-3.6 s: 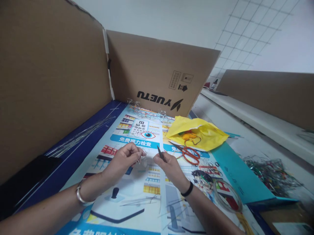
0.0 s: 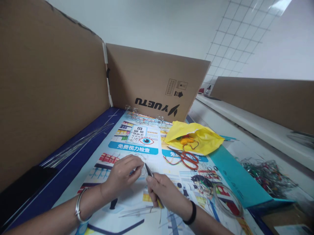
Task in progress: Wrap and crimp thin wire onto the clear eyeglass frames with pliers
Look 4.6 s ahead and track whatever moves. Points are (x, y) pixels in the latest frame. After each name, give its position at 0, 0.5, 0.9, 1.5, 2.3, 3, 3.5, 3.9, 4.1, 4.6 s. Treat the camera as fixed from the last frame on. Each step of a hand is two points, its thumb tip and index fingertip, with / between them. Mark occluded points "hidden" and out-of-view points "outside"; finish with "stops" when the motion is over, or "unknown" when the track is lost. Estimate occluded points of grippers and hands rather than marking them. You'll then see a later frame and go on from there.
short thin wire piece: (144, 163) (144, 164) (145, 167) (144, 164) (145, 164) (144, 166) (144, 168) (143, 170) (144, 166) (144, 164)
right hand: (146, 176)/(149, 190) (147, 180)/(151, 189) (151, 179)/(156, 179) (150, 178)/(153, 182) (148, 177)/(152, 186) (148, 179)/(151, 183) (149, 180)/(153, 182) (151, 179)/(155, 180) (150, 179)/(154, 181) (151, 176)/(157, 183)

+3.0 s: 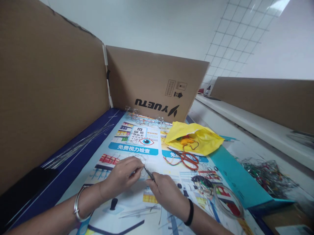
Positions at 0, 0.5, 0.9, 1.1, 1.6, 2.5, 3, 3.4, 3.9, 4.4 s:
yellow-handled needle-nose pliers: (152, 177) (152, 177) (152, 177) (153, 176) (156, 173) (153, 177) (154, 176) (155, 174) (153, 168) (152, 167)
short thin wire piece: (144, 166) (144, 169) (143, 171) (144, 167) (144, 165) (144, 164) (145, 164) (144, 165) (143, 162) (142, 160)
left hand: (139, 168)/(144, 169) (138, 168)/(144, 170) (137, 170)/(143, 172) (139, 166)/(144, 168) (139, 166)/(142, 170) (142, 163)/(143, 169) (142, 166)/(145, 170) (141, 166)/(142, 172) (143, 161)/(143, 171) (143, 160)/(143, 168)
right hand: (148, 179)/(151, 184) (149, 180)/(153, 182) (151, 180)/(156, 180) (150, 180)/(155, 182) (151, 177)/(157, 184) (148, 179)/(153, 187) (149, 177)/(153, 185) (151, 176)/(154, 183) (151, 169)/(155, 172) (151, 168)/(154, 171)

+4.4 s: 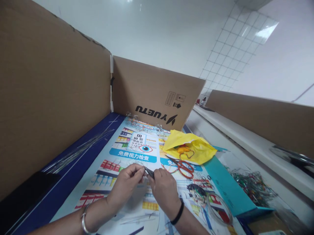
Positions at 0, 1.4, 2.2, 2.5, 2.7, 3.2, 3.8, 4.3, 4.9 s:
yellow-handled needle-nose pliers: (152, 174) (154, 183) (157, 185) (151, 186) (150, 186) (155, 186) (159, 178) (156, 164) (155, 166)
short thin wire piece: (145, 168) (145, 173) (142, 179) (140, 183) (141, 181) (146, 179) hidden hidden hidden
left hand: (146, 168)/(145, 175) (140, 173)/(144, 175) (138, 179)/(136, 185) (135, 184)/(133, 191) (137, 184)/(136, 190) (145, 183)/(145, 189) (140, 161)/(140, 159) (131, 155)/(133, 156) (133, 163)/(135, 163)
right hand: (151, 175)/(153, 178) (150, 186)/(156, 192) (155, 190)/(161, 193) (151, 190)/(157, 188) (149, 190)/(155, 190) (153, 189)/(157, 192) (155, 178)/(158, 183) (152, 164)/(154, 170) (152, 166)/(154, 171)

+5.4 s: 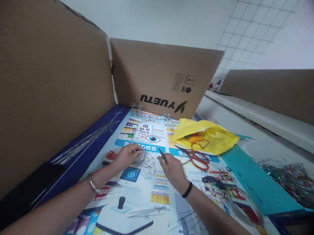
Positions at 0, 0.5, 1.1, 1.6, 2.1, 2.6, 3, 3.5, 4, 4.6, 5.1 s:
yellow-handled needle-nose pliers: (163, 157) (169, 156) (166, 158) (165, 159) (165, 159) (165, 160) (164, 160) (164, 160) (164, 161) (162, 163) (159, 164)
silver wire frame assembly: (146, 163) (147, 166) (146, 171) (145, 173) (144, 173) (143, 173) (143, 174) (146, 173) (147, 174) (144, 176) (143, 179)
left hand: (141, 151)/(142, 153) (142, 152)/(144, 154) (144, 154)/(145, 156) (145, 155)/(145, 157) (144, 155)/(144, 158) (144, 155)/(145, 158) (144, 155)/(145, 158) (144, 155)/(144, 158) (144, 155)/(145, 159) (145, 157)/(145, 161) (146, 159)/(146, 163)
right hand: (159, 156)/(163, 162) (164, 155)/(167, 160) (161, 158)/(165, 162) (161, 159)/(164, 163) (161, 160)/(164, 164) (160, 160)/(164, 164) (160, 160)/(164, 164) (160, 160)/(164, 164) (160, 161)/(164, 165) (159, 162)/(164, 165) (161, 163)/(164, 167)

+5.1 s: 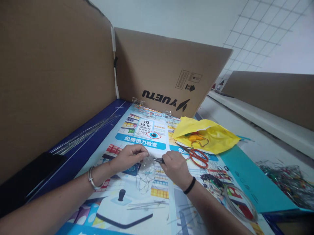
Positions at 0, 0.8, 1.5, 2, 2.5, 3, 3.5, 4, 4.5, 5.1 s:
right hand: (162, 159)/(164, 163) (160, 161)/(163, 163) (159, 161)/(163, 163) (160, 161)/(162, 163) (164, 160)/(166, 161) (166, 161)/(166, 163) (165, 161)/(166, 163) (163, 164)/(164, 165) (165, 162)/(165, 165) (163, 165)/(164, 167)

